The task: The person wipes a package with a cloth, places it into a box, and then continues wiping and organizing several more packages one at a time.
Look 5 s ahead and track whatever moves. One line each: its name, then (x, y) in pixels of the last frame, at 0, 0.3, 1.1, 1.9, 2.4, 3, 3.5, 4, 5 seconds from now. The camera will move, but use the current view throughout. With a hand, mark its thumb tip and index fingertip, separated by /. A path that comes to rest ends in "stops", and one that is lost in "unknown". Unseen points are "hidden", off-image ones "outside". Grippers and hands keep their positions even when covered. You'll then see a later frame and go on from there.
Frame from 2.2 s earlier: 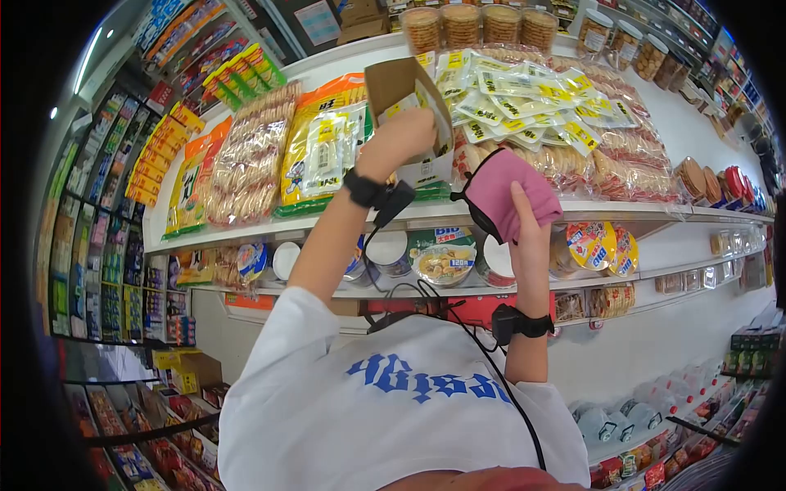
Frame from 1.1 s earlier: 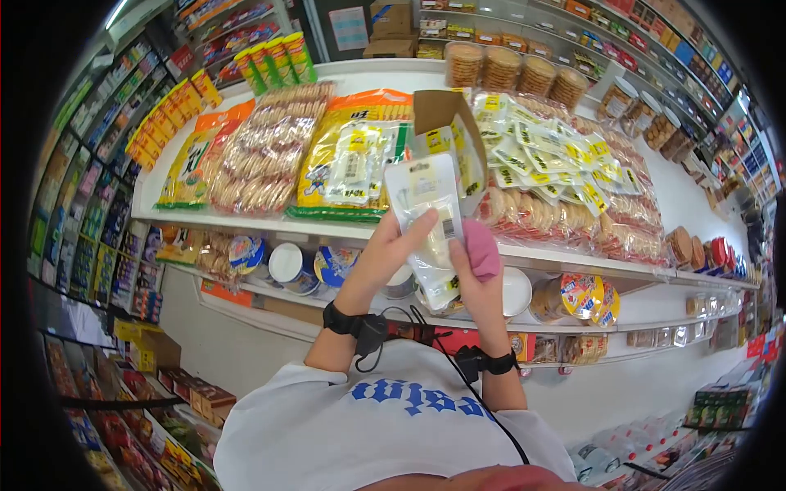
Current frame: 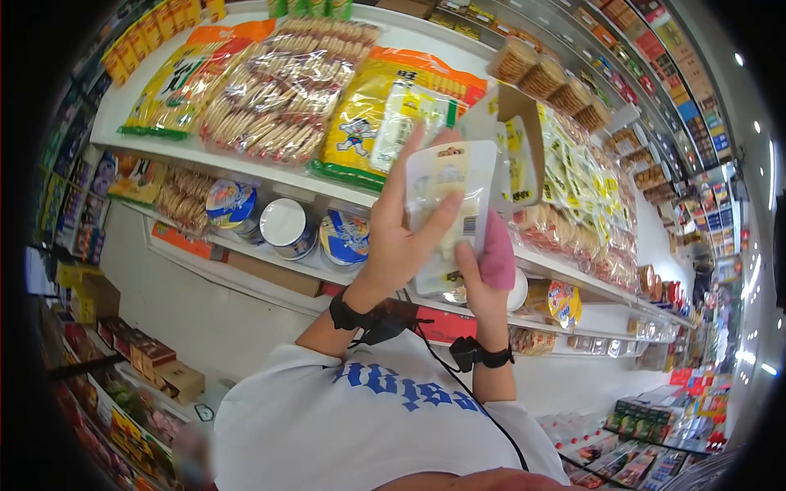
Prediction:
pink cloth with black trim: (496, 252) (410, 230) (464, 204) (513, 263) (582, 223) (564, 242) (560, 245) (567, 245) (578, 247)
white and yellow snack packet: (448, 215) (432, 159) (415, 188) (472, 185) (591, 175) (614, 195) (614, 195) (614, 195) hidden
white and yellow snack packet: hidden hidden hidden (495, 161) (495, 161) (496, 156) (485, 151) (513, 164) (568, 224)
left hand: (457, 199)/(412, 129) (390, 193)/(405, 136) (365, 148)/(391, 124) (483, 207)/(464, 177) (553, 183)/(551, 168) (500, 186)/(491, 165) (480, 186)/(487, 157) (520, 167)/(530, 140) (584, 225)/(572, 192)
right hand: (465, 241)/(482, 202) (392, 244)/(406, 185) (431, 218)/(453, 173) (502, 248)/(498, 220) (589, 214)/(582, 201) (570, 242)/(561, 228) (566, 244)/(558, 229) (572, 247)/(565, 232) (557, 263)/(553, 242)

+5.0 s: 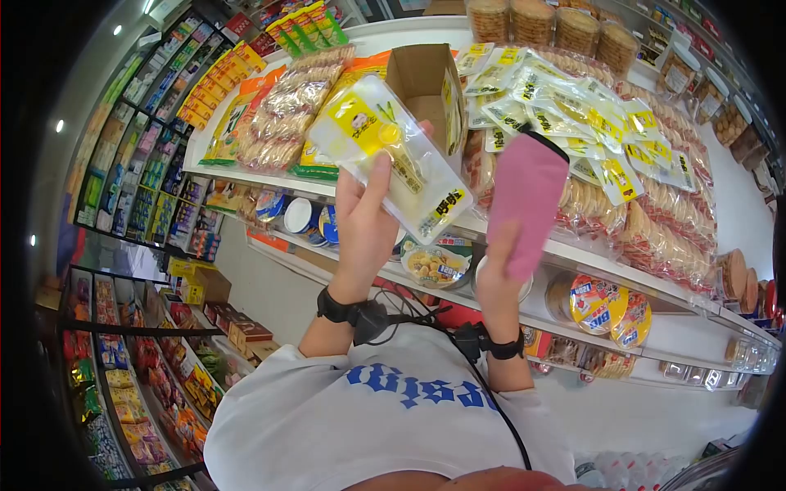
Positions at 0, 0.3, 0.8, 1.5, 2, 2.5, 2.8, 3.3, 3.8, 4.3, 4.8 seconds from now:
pink cloth with black trim: (526, 203) (459, 213) (479, 213) (437, 226) (430, 225) (429, 225) (425, 226) (407, 241) (376, 242) (445, 229) (360, 242)
white and yellow snack packet: (393, 160) (410, 157) (407, 183) (391, 169) (378, 170) (365, 174) (360, 174) (400, 173) (345, 165) (352, 190) (316, 176)
left hand: (381, 152)/(395, 119) (373, 150)/(416, 129) (380, 156)/(420, 134) (392, 194)/(395, 140) (383, 199)/(385, 137) (391, 213)/(386, 131) (387, 208)/(378, 131) (387, 208)/(417, 177) (325, 158)/(370, 132) (359, 189)/(347, 134) (306, 170)/(353, 131)
right hand: (466, 225)/(483, 200) (447, 230)/(457, 180) (475, 242)/(462, 212) (414, 254)/(430, 194) (410, 258)/(425, 185) (411, 257)/(425, 184) (409, 256)/(422, 187) (383, 273)/(397, 200) (379, 264)/(372, 212) (402, 231)/(422, 182) (351, 269)/(344, 218)

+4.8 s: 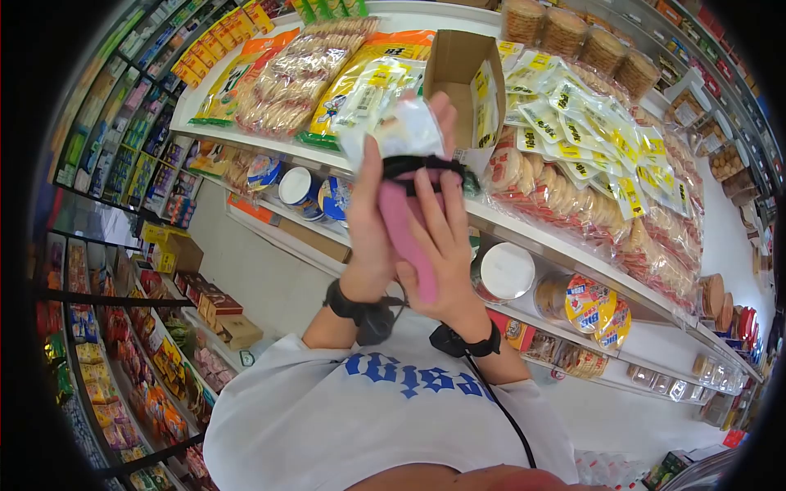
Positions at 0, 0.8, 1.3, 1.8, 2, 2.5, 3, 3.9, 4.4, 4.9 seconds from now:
pink cloth with black trim: (411, 223) (501, 211) (615, 209) (601, 178) (602, 195) (569, 188) (504, 194) (458, 158) (493, 198) (460, 185)
white and yellow snack packet: (399, 145) (439, 163) (626, 138) (615, 139) (611, 139) (600, 141) stops
white and yellow snack packet: hidden hidden hidden (482, 87) (480, 90) (458, 64) (430, 124) (459, 126) (423, 141) (435, 109)
left hand: (374, 136)/(420, 104) (414, 161)/(403, 130) (437, 140)/(444, 120) (496, 105)/(474, 83) (499, 112)/(484, 95) (458, 67)/(458, 60) (409, 114)/(433, 110) (441, 170)/(476, 147) (405, 150)/(396, 109) (452, 189)/(444, 133)
right hand: (396, 252)/(397, 196) (472, 201)/(475, 183) (577, 193)/(600, 191) (591, 184)/(607, 162) (597, 199)/(605, 190) (563, 202)/(574, 181) (463, 181)/(487, 144) (447, 174)/(452, 109) (455, 198)/(462, 156) (439, 199)/(466, 142)

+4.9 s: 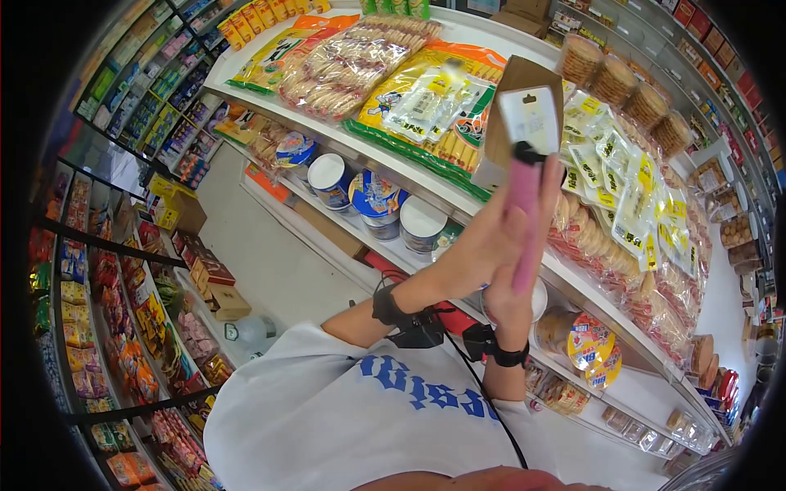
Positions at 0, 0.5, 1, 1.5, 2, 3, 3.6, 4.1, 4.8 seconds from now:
pink cloth with black trim: (526, 215) (526, 205) (505, 230) (597, 274) (622, 285) (608, 254) (614, 267) (618, 247) (622, 273)
white and yellow snack packet: (531, 141) (446, 136) (510, 130) (518, 109) (667, 240) (659, 252) (659, 252) (659, 252) (634, 332)
white and yellow snack packet: hidden hidden hidden hidden (558, 131) (570, 106) (545, 159) (599, 234) (580, 252)
left hand: (524, 218)/(516, 160) (432, 146)/(436, 127) (511, 176)/(521, 156) (525, 157)/(511, 113) (596, 184)/(605, 158) (559, 119)/(551, 102) (534, 151)/(531, 121) (592, 239)/(601, 214) (585, 243)/(596, 235)
right hand: (506, 224)/(538, 176) (520, 223)/(511, 213) (488, 243)/(506, 195) (581, 294)/(617, 280) (646, 272)/(649, 261) (629, 256)/(630, 246) (637, 271)/(638, 265) (605, 250)/(609, 231) (657, 283)/(662, 268)

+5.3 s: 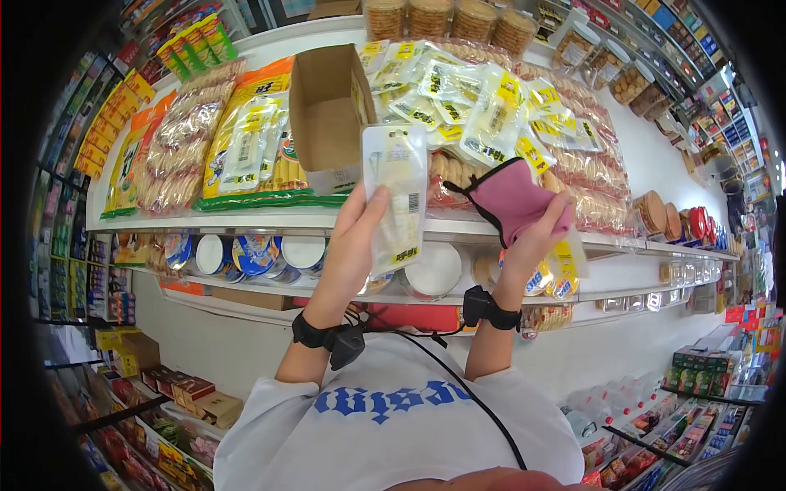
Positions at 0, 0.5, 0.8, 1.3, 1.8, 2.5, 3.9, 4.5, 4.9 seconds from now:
pink cloth with black trim: (516, 200) (428, 194) (473, 197) (399, 258) (451, 234) (424, 247) (373, 244) (457, 251) (447, 317)
white and yellow snack packet: (565, 252) (498, 135) (504, 143) stops
white and yellow snack packet: (395, 196) (373, 202) (386, 203) (402, 172) (349, 247) (311, 238) (301, 195) (436, 180) (422, 230)
left hand: (381, 191)/(391, 168) (359, 195)/(373, 172) (375, 198)/(387, 179) (385, 211)/(401, 176) (326, 263)/(345, 240) (284, 222)/(324, 211) (268, 197)/(281, 169) (429, 218)/(449, 203) (407, 231)/(438, 225)
right hand: (560, 193)/(545, 190) (424, 152)/(430, 153) (528, 174)/(486, 177) (398, 260)/(435, 176) (502, 186)/(454, 189) (481, 225)/(464, 216) (335, 254)/(344, 205) (439, 270)/(472, 216) (427, 302)/(445, 271)

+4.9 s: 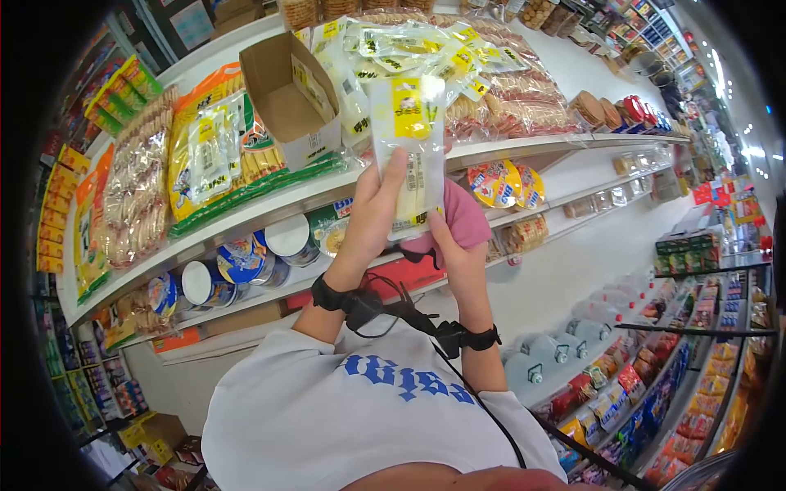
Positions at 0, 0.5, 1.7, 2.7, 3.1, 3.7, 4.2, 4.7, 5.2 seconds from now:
pink cloth with black trim: (457, 218) (451, 206) (385, 211) (400, 169) (389, 201) (322, 201) (380, 188) (372, 217) (305, 192)
white and yellow snack packet: (408, 153) (426, 121) hidden hidden hidden hidden hidden hidden hidden
white and yellow snack packet: (311, 86) (298, 76) (367, 135) (385, 168) (372, 133) (334, 139) (333, 177) (296, 184) (278, 137)
left hand: (398, 154)/(419, 148) (301, 82)/(297, 70) (337, 171)/(326, 122) (338, 178)/(343, 140) (317, 162)/(300, 105) (272, 176)/(317, 148) (300, 182)/(322, 159) (309, 189)/(313, 152) (252, 155)/(316, 122)
right hand: (436, 210)/(439, 181) (443, 177)/(443, 172) (348, 195)/(351, 179) (373, 166)/(377, 143) (357, 211)/(379, 159) (304, 251)/(299, 191) (333, 215)/(361, 158) (336, 217)/(342, 190) (293, 237)/(280, 187)

